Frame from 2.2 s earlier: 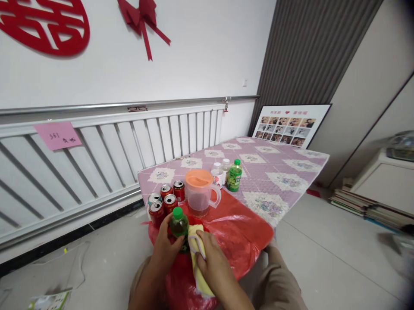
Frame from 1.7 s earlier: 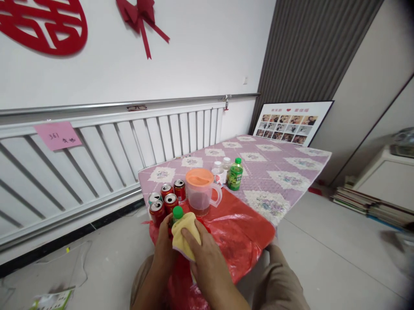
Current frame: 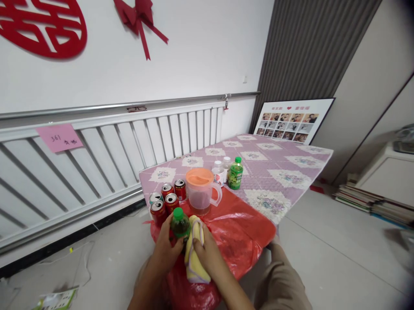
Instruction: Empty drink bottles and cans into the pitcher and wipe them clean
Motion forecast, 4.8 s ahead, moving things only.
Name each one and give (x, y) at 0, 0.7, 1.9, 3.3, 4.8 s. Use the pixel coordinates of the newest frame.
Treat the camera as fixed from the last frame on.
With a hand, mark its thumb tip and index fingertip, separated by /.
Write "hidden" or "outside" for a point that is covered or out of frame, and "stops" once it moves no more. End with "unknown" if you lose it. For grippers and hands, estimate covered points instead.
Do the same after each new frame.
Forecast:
yellow cleaning cloth: (195, 251) (194, 243) (193, 251) (192, 243) (188, 240)

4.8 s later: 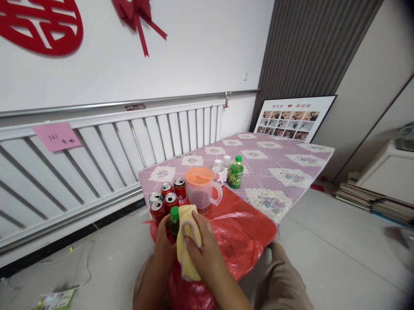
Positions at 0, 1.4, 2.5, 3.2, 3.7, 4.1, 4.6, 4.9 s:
yellow cleaning cloth: (188, 241) (196, 250) (189, 235) (192, 247) (192, 245) (193, 245) (193, 249) (191, 243)
right hand: (190, 233)/(192, 212) (201, 251)/(192, 231) (191, 231)/(195, 210) (193, 238)/(196, 219) (193, 235)/(197, 216) (193, 234)/(196, 217) (193, 239)/(197, 220) (192, 234)/(198, 214)

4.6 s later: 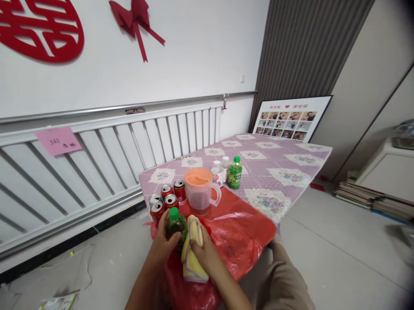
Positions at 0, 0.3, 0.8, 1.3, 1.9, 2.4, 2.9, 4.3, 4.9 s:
yellow cleaning cloth: (193, 250) (190, 243) (194, 249) (193, 247) (191, 248) (191, 250) (192, 248) (166, 211) (189, 221)
right hand: (192, 239)/(196, 221) (191, 234)/(197, 215) (193, 239)/(195, 221) (192, 236)/(195, 217) (191, 240)/(193, 221) (191, 238)/(193, 219) (192, 238)/(193, 219) (176, 219)/(168, 212) (195, 226)/(186, 212)

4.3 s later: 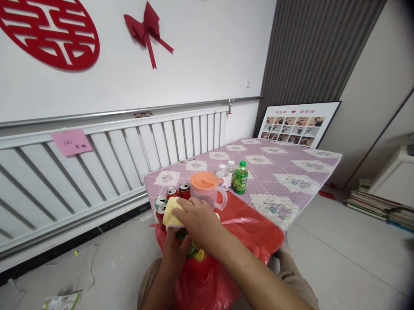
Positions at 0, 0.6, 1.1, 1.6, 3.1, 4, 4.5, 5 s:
yellow cleaning cloth: (174, 213) (196, 224) (197, 234) (192, 236) (199, 256) (198, 258) (194, 244) (198, 257)
right hand: (184, 221)/(176, 214) (201, 229)/(192, 215) (202, 247)/(193, 230) (197, 249)/(189, 232) (200, 246)/(202, 225) (198, 247)/(203, 228) (195, 240)/(200, 216) (198, 246)/(200, 224)

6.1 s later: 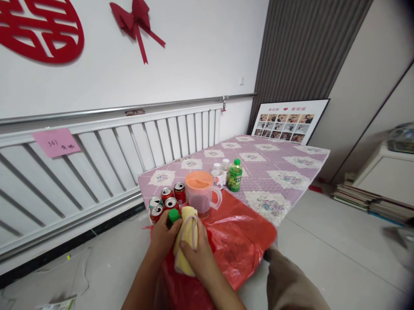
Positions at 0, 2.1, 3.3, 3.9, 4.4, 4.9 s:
green-capped tea bottle: (174, 221) (177, 222) (177, 223) (174, 222) (177, 223) (182, 244)
yellow cleaning cloth: (187, 240) (191, 230) (191, 251) (184, 234) (193, 249) (170, 215)
left hand: (180, 219)/(178, 217) (181, 222)/(180, 213) (173, 224)/(172, 214) (180, 232)/(174, 212) (177, 236)/(173, 211) (179, 233)/(177, 215)
right hand: (186, 242)/(194, 216) (190, 237)/(197, 216) (190, 242)/(194, 223) (186, 230)/(192, 209) (192, 241)/(195, 222) (181, 225)/(169, 207)

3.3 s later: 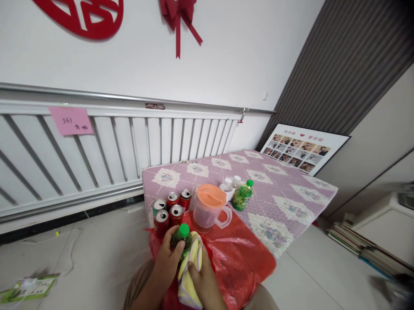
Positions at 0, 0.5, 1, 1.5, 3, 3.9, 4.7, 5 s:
green-capped tea bottle: (183, 239) (181, 238) (183, 238) (187, 266) hidden (184, 242) stops
yellow cleaning cloth: (191, 270) (191, 255) (193, 268) (182, 234) (192, 257) (196, 261) (198, 255) (197, 268)
left hand: (181, 241)/(178, 227) (186, 251)/(181, 226) (181, 253)/(180, 223) (186, 252)/(185, 231) unknown
right hand: (191, 260)/(197, 239) (194, 251)/(202, 228) (194, 259)/(199, 238) (192, 247)/(182, 225) (199, 279)/(189, 249) (198, 257)/(204, 238) (201, 252)/(206, 231) (200, 260)/(203, 239)

